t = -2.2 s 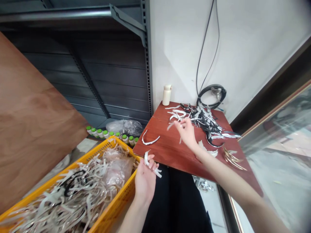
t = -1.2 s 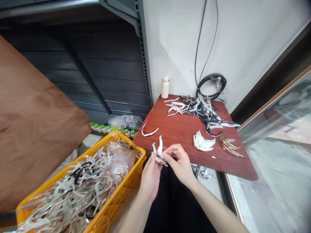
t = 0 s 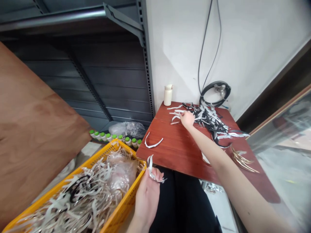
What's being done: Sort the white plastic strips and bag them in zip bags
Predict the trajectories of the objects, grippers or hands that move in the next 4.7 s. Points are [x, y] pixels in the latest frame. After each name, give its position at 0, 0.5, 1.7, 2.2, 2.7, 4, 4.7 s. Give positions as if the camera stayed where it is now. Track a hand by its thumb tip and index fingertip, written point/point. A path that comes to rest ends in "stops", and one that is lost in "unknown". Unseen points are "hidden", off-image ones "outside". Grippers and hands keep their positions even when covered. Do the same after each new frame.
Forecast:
bunch of white plastic strips: [152, 172] [155, 173] [163, 188] [162, 180] [170, 178] [160, 184] [161, 179]
curved white plastic strip: [178, 115] [187, 126] hidden hidden hidden hidden hidden
curved white plastic strip: hidden hidden hidden hidden hidden [181, 113] [177, 159]
left hand: [147, 169]/[153, 175] [155, 182]/[166, 190] [180, 193]/[180, 184] [180, 193]/[182, 188] [187, 194]/[190, 199] [163, 187]/[170, 186] [168, 182]/[173, 177]
right hand: [182, 115]/[183, 116] [188, 114]/[189, 117] [183, 192]/[172, 185] [185, 180]/[177, 175] [169, 180]/[163, 173] [177, 118]/[175, 116] [186, 175]/[179, 164]

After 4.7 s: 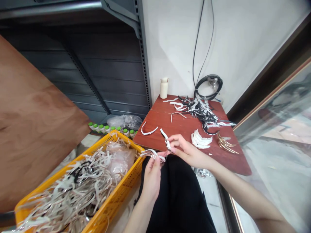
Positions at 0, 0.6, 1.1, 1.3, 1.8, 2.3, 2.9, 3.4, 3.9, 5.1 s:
bunch of white plastic strips: [153, 155] [145, 155] [140, 156] [140, 155] [143, 155] [145, 152] [147, 152] [145, 155] [135, 156] [145, 161]
curved white plastic strip: [166, 138] [146, 121] [143, 131] [143, 132] [147, 135] stops
curved white plastic strip: hidden hidden hidden hidden hidden hidden [164, 121] [158, 144] [163, 149] [155, 155]
left hand: [158, 156]/[163, 153] [151, 158]/[157, 155] [146, 159]/[151, 158] [146, 158]/[151, 157] [148, 157]/[153, 159] [150, 154]/[154, 157] [155, 154]/[159, 155] [153, 157]/[158, 155] [149, 158]/[152, 157] [161, 165]/[162, 166]
right hand: [172, 149]/[168, 142] [148, 124]/[146, 123] [146, 131]/[143, 130] [143, 137]/[142, 133] [177, 104]/[178, 105] [182, 104]/[184, 105] [169, 116]/[173, 116] [165, 151]/[162, 147] [172, 152]/[170, 153] [177, 157]/[178, 161]

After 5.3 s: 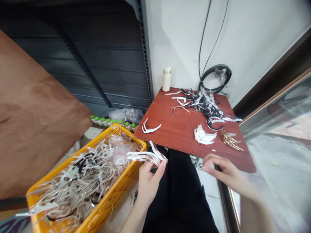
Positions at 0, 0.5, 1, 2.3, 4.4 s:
bunch of white plastic strips: [146, 157] [160, 162] [161, 164] [168, 177] hidden
curved white plastic strip: [156, 150] [172, 158] [182, 156] hidden hidden
left hand: [163, 161]/[164, 162] [178, 172]/[179, 176] [172, 171]/[175, 171] [165, 170]/[172, 176] unknown
right hand: [204, 169]/[205, 172] [215, 188]/[214, 176] [189, 178]/[189, 178] [168, 160]/[164, 160] [183, 100]/[186, 100]

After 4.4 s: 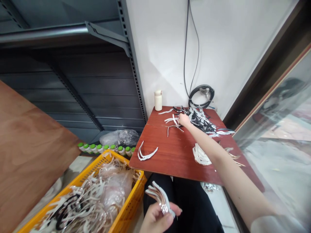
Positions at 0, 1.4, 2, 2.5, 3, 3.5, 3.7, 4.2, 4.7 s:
bunch of white plastic strips: hidden [161, 199] [168, 206] [169, 209] [169, 212] [175, 212] [177, 211] [184, 218] [183, 220]
curved white plastic strip: [175, 120] [176, 190] [181, 192] [179, 193] [174, 200] hidden hidden hidden hidden
right hand: [177, 118]/[179, 118] [186, 206]/[181, 195] [193, 210]/[190, 205] [194, 212]/[195, 210] [192, 214]/[192, 207] [196, 222]/[191, 220] [198, 226]/[196, 222] outside/[201, 228] outside/[202, 229]

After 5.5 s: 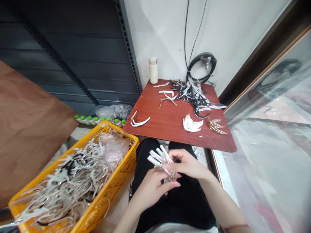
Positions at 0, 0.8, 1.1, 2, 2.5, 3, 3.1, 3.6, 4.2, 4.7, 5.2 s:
bunch of white plastic strips: [164, 162] [161, 159] [161, 158] [152, 159] [148, 158] [143, 162] [143, 162] [140, 166] [113, 189] [100, 198] [88, 207]
clear zip bag: hidden hidden hidden hidden hidden hidden hidden hidden hidden [110, 148] [92, 137]
left hand: [180, 183]/[182, 177] [173, 183]/[176, 181] [170, 180]/[172, 181] [155, 173]/[162, 178] [144, 166]/[148, 174] [140, 172]/[145, 163] [140, 171]/[146, 167] [131, 164]/[143, 173] [106, 182]/[109, 192] [82, 197]/[90, 206] [80, 194]/[86, 204]
right hand: [165, 168]/[169, 167] [160, 170]/[162, 165] [158, 165]/[163, 163] [150, 166]/[146, 166] [143, 161]/[142, 161] [139, 167]/[137, 164] [140, 166]/[136, 163] [137, 163]/[137, 173] [104, 180]/[108, 190] [101, 152]/[103, 149] [92, 134]/[93, 138]

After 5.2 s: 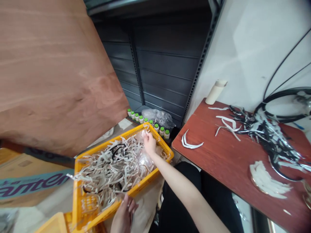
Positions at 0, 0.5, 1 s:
bunch of white plastic strips: [130, 210] [164, 180] [176, 188]
clear zip bag: [145, 137] [201, 198] [216, 217]
left hand: [129, 193]/[128, 204] [173, 183]/[174, 181] [185, 200]/[184, 205]
right hand: [146, 135]/[145, 139] [221, 171]/[219, 177] [211, 217]/[209, 214]

